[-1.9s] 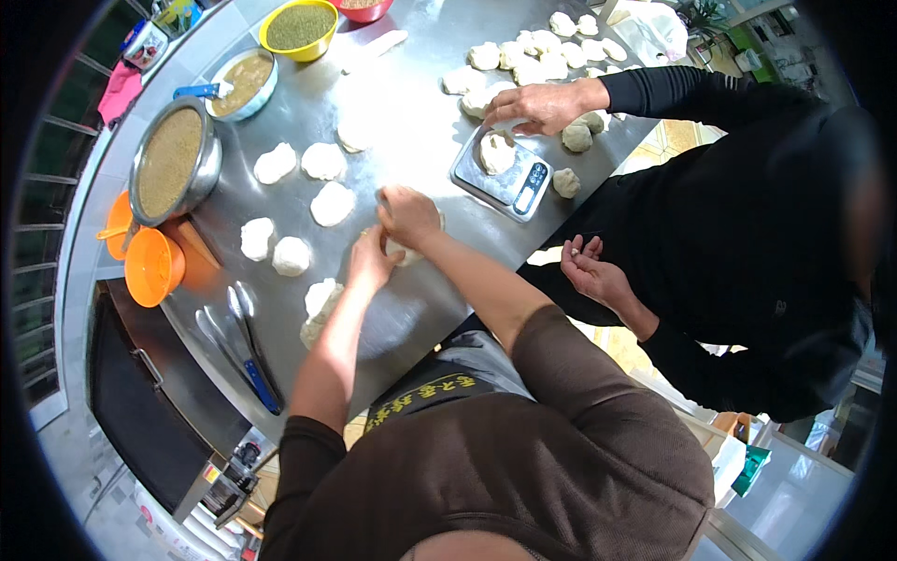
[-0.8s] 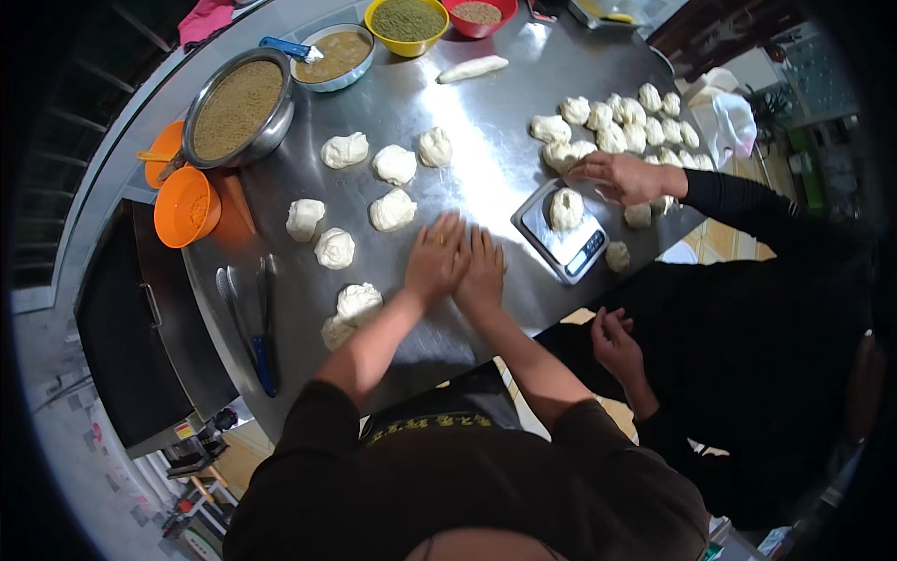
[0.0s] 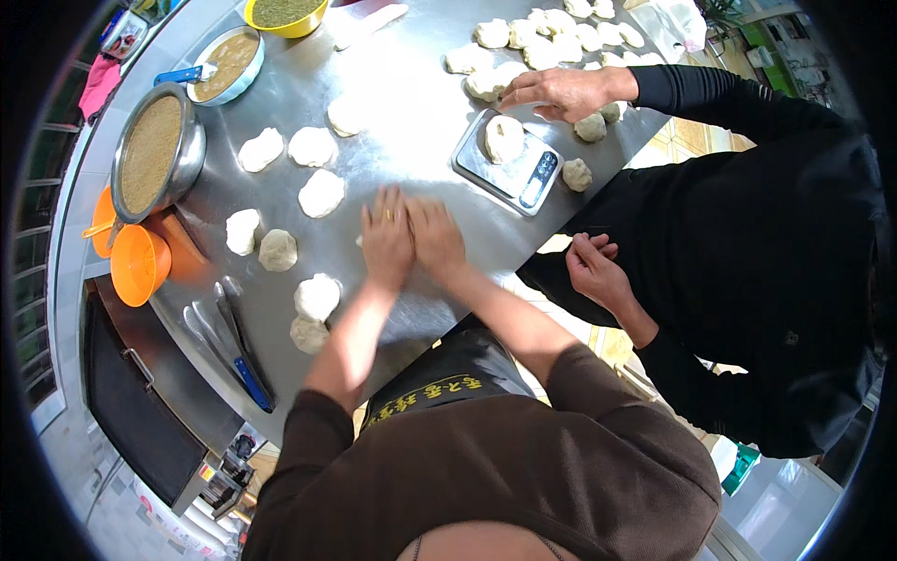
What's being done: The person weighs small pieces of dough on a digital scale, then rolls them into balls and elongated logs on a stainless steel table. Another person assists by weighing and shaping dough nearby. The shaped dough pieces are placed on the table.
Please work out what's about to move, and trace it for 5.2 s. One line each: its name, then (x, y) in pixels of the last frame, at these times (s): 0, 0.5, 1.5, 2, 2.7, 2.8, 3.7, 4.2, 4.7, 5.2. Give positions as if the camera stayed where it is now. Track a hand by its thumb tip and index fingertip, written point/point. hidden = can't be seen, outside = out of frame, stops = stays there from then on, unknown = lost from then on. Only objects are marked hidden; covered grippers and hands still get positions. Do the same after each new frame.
white dough piece: hidden (407, 248) (405, 257) (406, 254) (404, 229) (401, 173) (414, 29) (393, 35) (417, 4) outside
lumpy white dough ball: (503, 137) (503, 137) (503, 137) (503, 137) (503, 137) (503, 137) (503, 137) outside outside outside
left hand: (407, 219)/(402, 192) (413, 266)/(395, 232) (405, 287)/(400, 255) (414, 272)/(403, 239) (365, 218)/(352, 187) (349, 189)/(337, 160) (383, 124)/(361, 74) (396, 73)/(384, 57) (431, 26)/(426, 7) (414, 17)/(402, 0)
right hand: (413, 223)/(409, 202) (497, 204)/(502, 179) (438, 271)/(435, 242) (429, 264)/(420, 230) (404, 215)/(405, 211) (421, 145)/(402, 150) (425, 20)/(422, 30) outside (439, 26)/(416, 10) (438, 2)/outside

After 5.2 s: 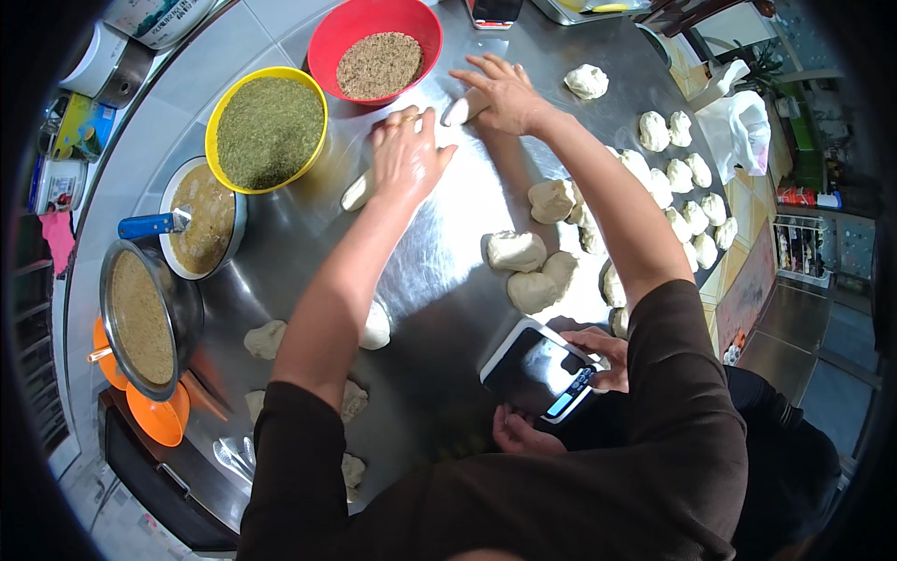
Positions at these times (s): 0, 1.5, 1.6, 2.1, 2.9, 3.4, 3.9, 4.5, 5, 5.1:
white dough piece: hidden (457, 402) (449, 405) (451, 407) (452, 411) (438, 435) (463, 424) (475, 403) (467, 409) (469, 380)
left hand: (445, 142)/(429, 112) (457, 392)/(443, 380) (450, 402)/(436, 393) (450, 404)/(431, 395) (413, 498)/(403, 488) (497, 447)/(502, 430) (503, 438)/(509, 402) (468, 371)/(450, 339) (466, 395)/(437, 362) (455, 324)/(417, 291)
right hand: (477, 106)/(455, 78) (448, 368)/(460, 364) (445, 378)/(453, 373) (453, 358)/(457, 351) (457, 385)/(457, 374) (435, 392)/(438, 363) (473, 429)/(482, 396) (478, 375)/(501, 340) (475, 401)/(487, 367) (474, 345)/(487, 307)

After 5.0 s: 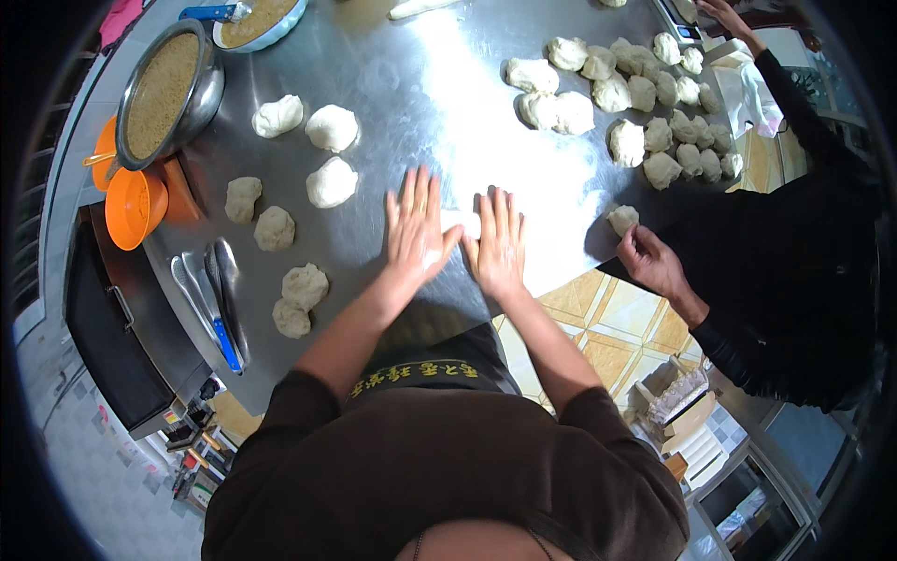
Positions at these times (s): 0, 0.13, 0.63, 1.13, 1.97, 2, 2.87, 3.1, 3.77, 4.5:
white dough piece: (457, 224) (467, 180) (447, 126) (439, 26) (450, 23) stops
white dough piece: (331, 128) (331, 128) (331, 128) (331, 128) (369, 113) (387, 114) (450, 248) (451, 231) (466, 185) (460, 215)
left hand: (458, 226)/(436, 178) (463, 140)/(434, 99) (426, 151)/(437, 119) (419, 53)/(413, 31) (375, 137)/(362, 109) (396, 131)/(380, 103) (460, 250)/(454, 242) (443, 233)/(427, 223) (450, 178)/(446, 153) (460, 232)/(446, 195)
right hand: (466, 237)/(486, 197) (477, 163)/(498, 123) (485, 133)/(473, 113) (486, 17)/(474, 2) (458, 82)/(455, 75) (447, 108)/(440, 108) (451, 210)/(454, 208) (433, 189)/(438, 180) (430, 165)/(440, 141) (462, 218)/(469, 180)

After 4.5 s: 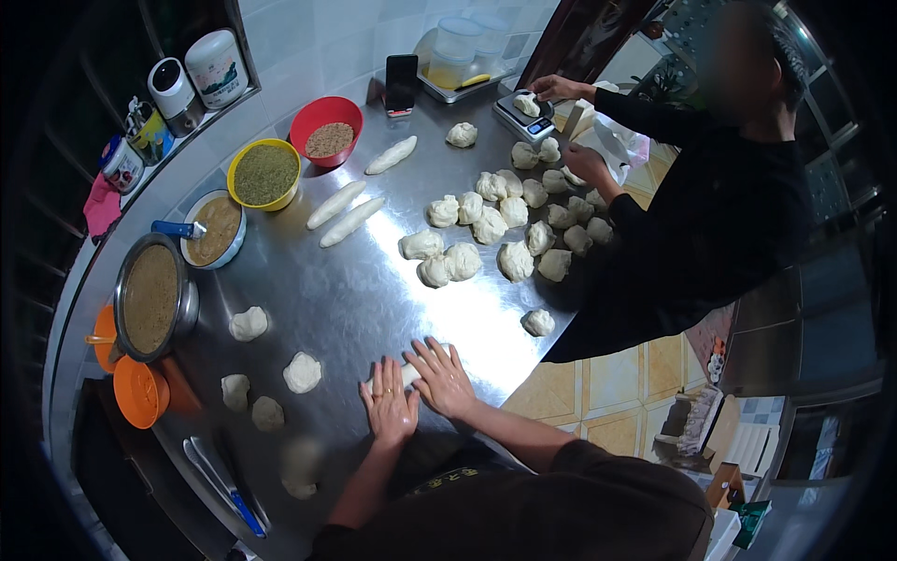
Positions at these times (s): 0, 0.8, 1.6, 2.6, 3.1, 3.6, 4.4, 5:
white dough piece: (408, 372) (395, 234) (409, 170) stops
white dough piece: (248, 324) (248, 324) (249, 318) (249, 331) (398, 383) (396, 394) (392, 416) (370, 385)
left hand: (412, 384)/(392, 359) (384, 256)/(378, 239) (264, 318)/(246, 302) (256, 339)/(242, 324) (398, 399)/(385, 379) (399, 390)/(381, 378) (407, 420)/(393, 418) (354, 390)/(356, 382)
right hand: (410, 373)/(405, 342) (424, 228)/(413, 219) (417, 198)/(411, 186) (374, 179)/(368, 174) (391, 351)/(395, 357) (375, 356)/(381, 352) (375, 384)/(380, 377) (356, 363)/(360, 357)

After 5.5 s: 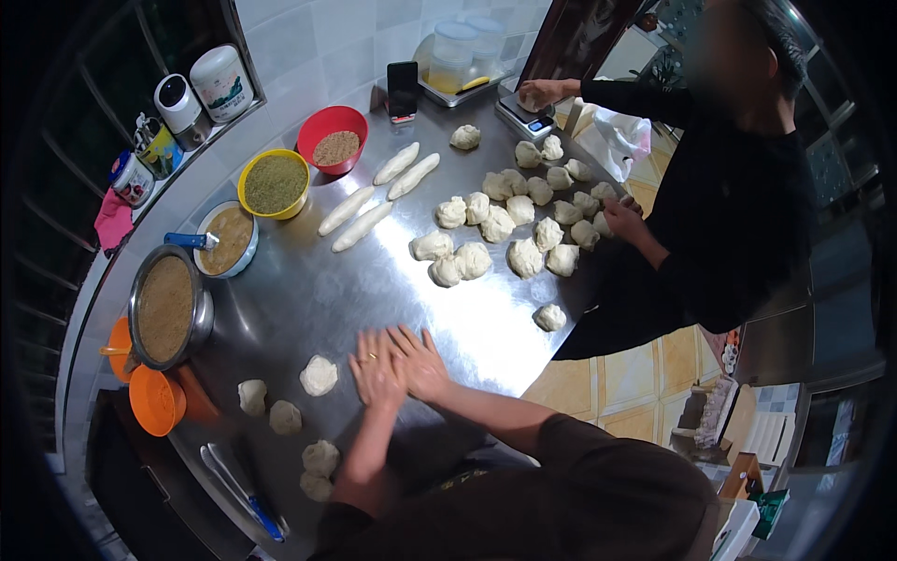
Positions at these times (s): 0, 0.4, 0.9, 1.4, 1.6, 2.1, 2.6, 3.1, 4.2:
white dough piece: (400, 386) (411, 387) (404, 380) (398, 362) (401, 358) (388, 345) (368, 247) (374, 239) (374, 239)
white dough piece: (318, 374) (318, 374) (318, 374) (318, 374) (318, 374) (318, 374) (318, 374) (392, 366) (396, 387)
left hand: (396, 356)/(380, 332) (412, 392)/(395, 369) (403, 383)/(389, 357) (393, 363)/(370, 335) (392, 357)/(368, 329) (387, 367)/(380, 339) (360, 294)/(345, 271) (391, 358)/(373, 353) (397, 392)/(394, 385)
right hand: (392, 365)/(388, 336) (411, 392)/(403, 362) (410, 394)/(401, 365) (406, 367)/(402, 336) (405, 362)/(401, 330) (410, 340)/(395, 331) (401, 242)/(388, 225) (404, 342)/(402, 346) (384, 353)/(393, 354)

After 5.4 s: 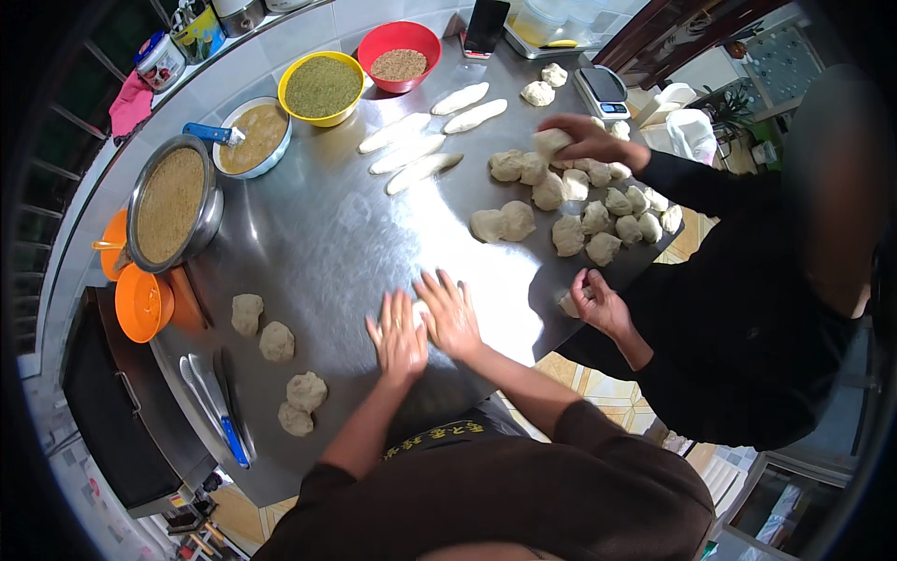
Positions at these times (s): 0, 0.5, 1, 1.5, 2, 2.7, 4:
white dough piece: (422, 314) (423, 299) (487, 136) stops
white dough piece: (247, 313) (247, 313) (247, 313) (244, 302) (440, 323) (434, 332) (411, 321)
left hand: (422, 329)/(405, 298) (403, 318)/(410, 293) (464, 165)/(472, 142) (254, 300)/(244, 287) (435, 322)/(438, 300) (421, 326)/(415, 321) (387, 306)/(386, 297)
right hand: (424, 312)/(421, 281) (448, 296)/(435, 284) (511, 134)/(499, 123) (395, 327)/(384, 320) (434, 291)/(419, 301) (419, 294)/(425, 300) (387, 300)/(390, 271)

